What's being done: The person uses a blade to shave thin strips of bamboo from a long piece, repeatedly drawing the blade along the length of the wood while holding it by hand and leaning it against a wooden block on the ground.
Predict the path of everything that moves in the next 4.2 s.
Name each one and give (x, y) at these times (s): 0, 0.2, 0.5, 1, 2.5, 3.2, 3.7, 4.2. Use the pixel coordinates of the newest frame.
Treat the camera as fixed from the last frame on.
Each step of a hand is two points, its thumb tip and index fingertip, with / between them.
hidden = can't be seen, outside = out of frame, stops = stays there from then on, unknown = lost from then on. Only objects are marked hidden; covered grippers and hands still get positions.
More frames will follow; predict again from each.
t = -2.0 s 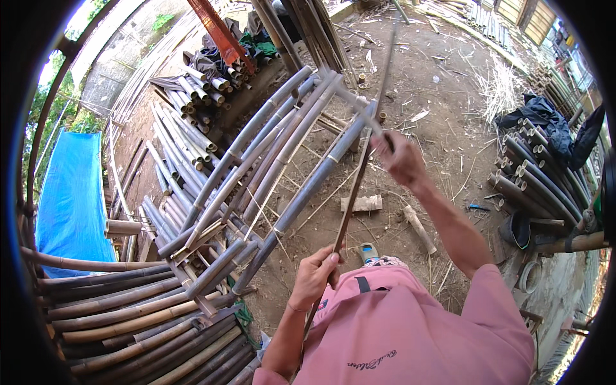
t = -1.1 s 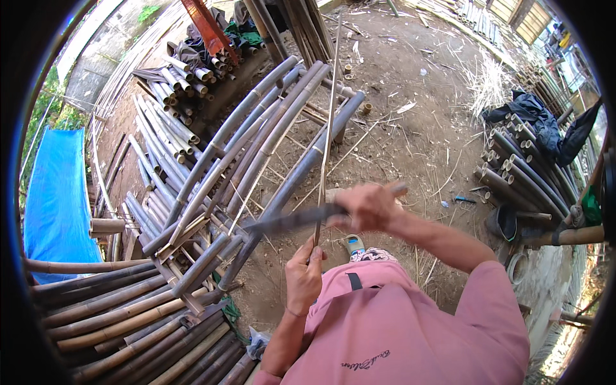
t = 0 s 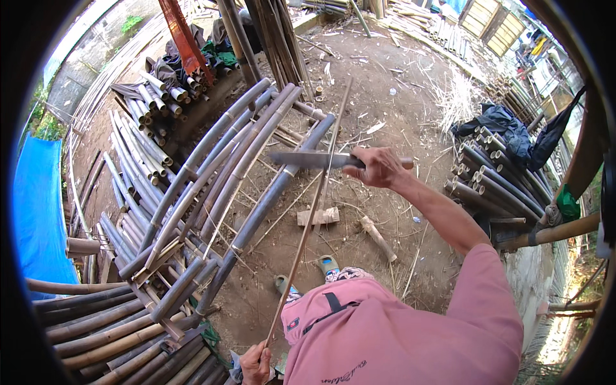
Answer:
machete with wooden handle: (337, 161) (357, 114) (421, 69) (290, 218) (367, 95) (344, 107) (276, 228) (286, 193)
long thin bamboo strip: (311, 217) (320, 219) (299, 238) (285, 185) (329, 200) (274, 200) (280, 194) (288, 206)
left hand: (267, 350)/(266, 340) (272, 349)/(273, 341) (263, 371)/(266, 364) (281, 244)/(285, 231) (275, 361)/(280, 348) (267, 299)/(277, 284) (274, 259)/(285, 241) (282, 278)/(294, 262)
right hand: (348, 173)/(360, 162) (364, 124)/(376, 121) (424, 77)/(431, 94) (298, 229)/(312, 215) (368, 117)/(378, 121) (354, 124)/(361, 126) (290, 243)/(304, 223) (297, 211)/(313, 199)

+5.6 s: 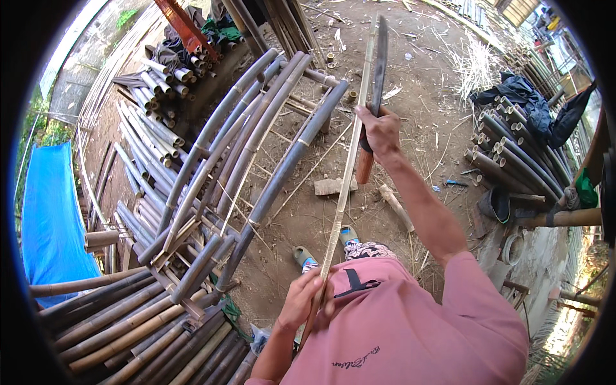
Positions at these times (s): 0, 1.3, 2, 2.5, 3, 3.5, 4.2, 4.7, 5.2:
machete with wooden handle: (377, 94) (365, 100) (328, 157) (328, 82) (299, 156) (283, 131) (313, 107) (313, 103) (254, 134)
long thin bamboo strip: (346, 183) (344, 172) (315, 171) (305, 176) (102, 260) (234, 172) (246, 131) (250, 136) (231, 174)
left hand: (318, 274)/(334, 269) (299, 312)/(304, 301) (304, 278)/(305, 267) (283, 312)/(287, 303) (150, 248)/(148, 243) (181, 244)/(184, 234) (165, 239)/(171, 234) (179, 247)/(185, 242) (216, 238)/(216, 238)
right hand: (354, 108)/(357, 119) (381, 111)/(392, 114) (341, 157)/(353, 150) (343, 91)/(359, 99) (280, 147)/(293, 158) (281, 131)/(282, 135) (309, 110)/(315, 111) (311, 107)/(318, 107) (253, 134)/(250, 132)

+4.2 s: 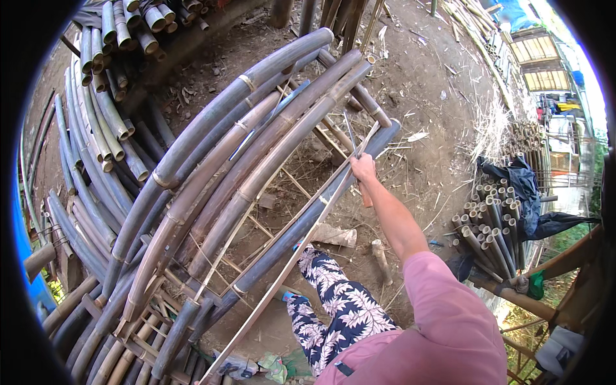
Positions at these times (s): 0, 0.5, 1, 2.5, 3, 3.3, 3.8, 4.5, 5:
machete with wooden handle: (357, 154) (361, 149) (282, 203) (276, 246) (327, 222) (357, 217) (368, 227) (395, 253) (356, 323)
long thin bamboo strip: (300, 248) (305, 252) (260, 260) (290, 240) (280, 232) (282, 233) (283, 231) (290, 222) (290, 222)
left hand: outside outside/(198, 378) (208, 328)/(204, 323) (238, 280)/(231, 287) (237, 275)/(226, 280) (248, 278)/(234, 275) (240, 280)/(233, 277) (341, 358)/(341, 355) outside
right hand: (352, 158)/(357, 159) (358, 157)/(363, 157) (281, 205)/(272, 193) (288, 250)/(281, 247) (336, 235)/(330, 230) (361, 230)/(358, 226) (373, 236)/(375, 240) (396, 263)/(398, 258) (359, 345)/(366, 337)

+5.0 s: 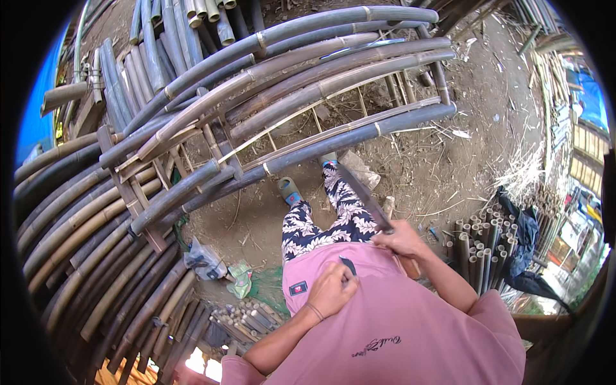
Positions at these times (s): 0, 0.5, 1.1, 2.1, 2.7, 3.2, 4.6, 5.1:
machete with wooden handle: (379, 216) (356, 249) (397, 296) (396, 167) (373, 252) (407, 303) (386, 342) (387, 333)
long thin bamboo strip with pale face: (325, 99) (325, 99) (325, 99) (340, 170) (254, 213) (306, 239) (320, 259) (315, 251)
left hand: (351, 280)/(347, 278) (327, 307)/(326, 297) (304, 188)/(301, 188) (301, 202)/(302, 187) unknown
right hand: (374, 239)/(379, 237) (357, 277)/(367, 261) (388, 307)/(400, 298) (400, 193)/(399, 179) (367, 272)/(363, 265) (398, 316)/(406, 301) (383, 350)/(388, 340) (382, 344)/(386, 337)

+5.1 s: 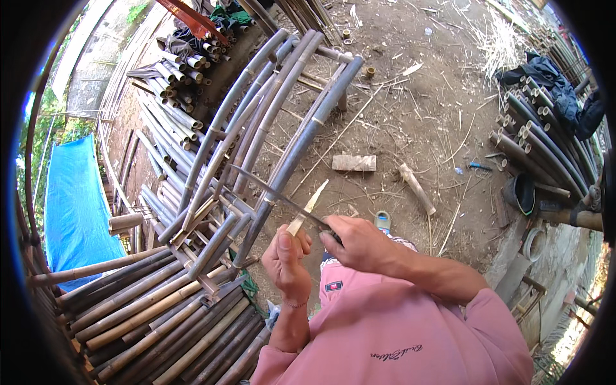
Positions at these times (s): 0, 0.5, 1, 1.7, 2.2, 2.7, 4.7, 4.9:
machete with wooden handle: (304, 213) (358, 197) (417, 187) (339, 159) (336, 149) (361, 167) (307, 115) (291, 169)
long thin bamboo strip with pale face: (298, 221) (263, 202) (280, 164) (320, 158) (323, 152) (322, 156) (305, 151) (290, 143)
left hand: (276, 235)/(298, 252) (206, 214)/(224, 202) (199, 147)/(233, 145) (300, 142)/(311, 142) (303, 136)/(316, 130) (302, 137)/(312, 134) (296, 188)/(307, 185) (284, 188)/(295, 187)
right hand: (324, 239)/(328, 230) (368, 210)/(373, 211) (417, 200)/(419, 204) (346, 165)/(349, 164) (343, 161)/(348, 160) (362, 173)/(366, 174) (319, 130)/(336, 117) (301, 177)/(323, 159)

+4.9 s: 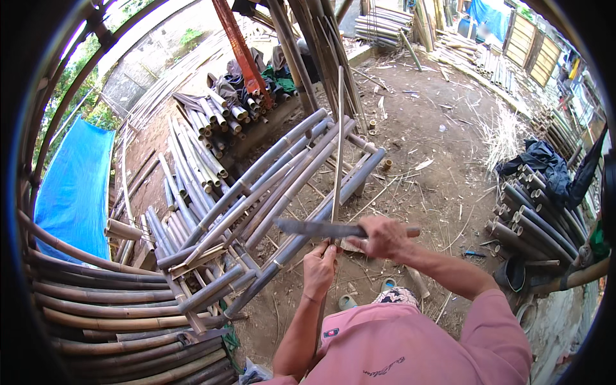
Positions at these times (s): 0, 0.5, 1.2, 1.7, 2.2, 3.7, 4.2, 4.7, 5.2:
machete with wooden handle: (342, 231) (349, 187) (345, 138) (367, 93) (316, 256) (292, 241) (297, 243) (287, 180) (299, 293)
long thin bamboo strip with pale face: (335, 212) (341, 215) (347, 222) (340, 234) (305, 226) (300, 264) (308, 282) (325, 289) (281, 278)
left hand: (333, 246)/(341, 247) (336, 264)/(340, 259) (335, 336)/(333, 324) (335, 365)/(332, 356) (312, 269)/(313, 258) (346, 367)/(339, 354) outside/(348, 376) outside (301, 325)/(301, 308)
right hand: (351, 239)/(368, 228) (352, 202)/(368, 197) (354, 158)/(368, 161) (376, 104)/(387, 116) (331, 257)/(341, 242) (314, 254)/(321, 243) (306, 248)/(312, 239) (301, 186)/(313, 184) (316, 292)/(319, 275)

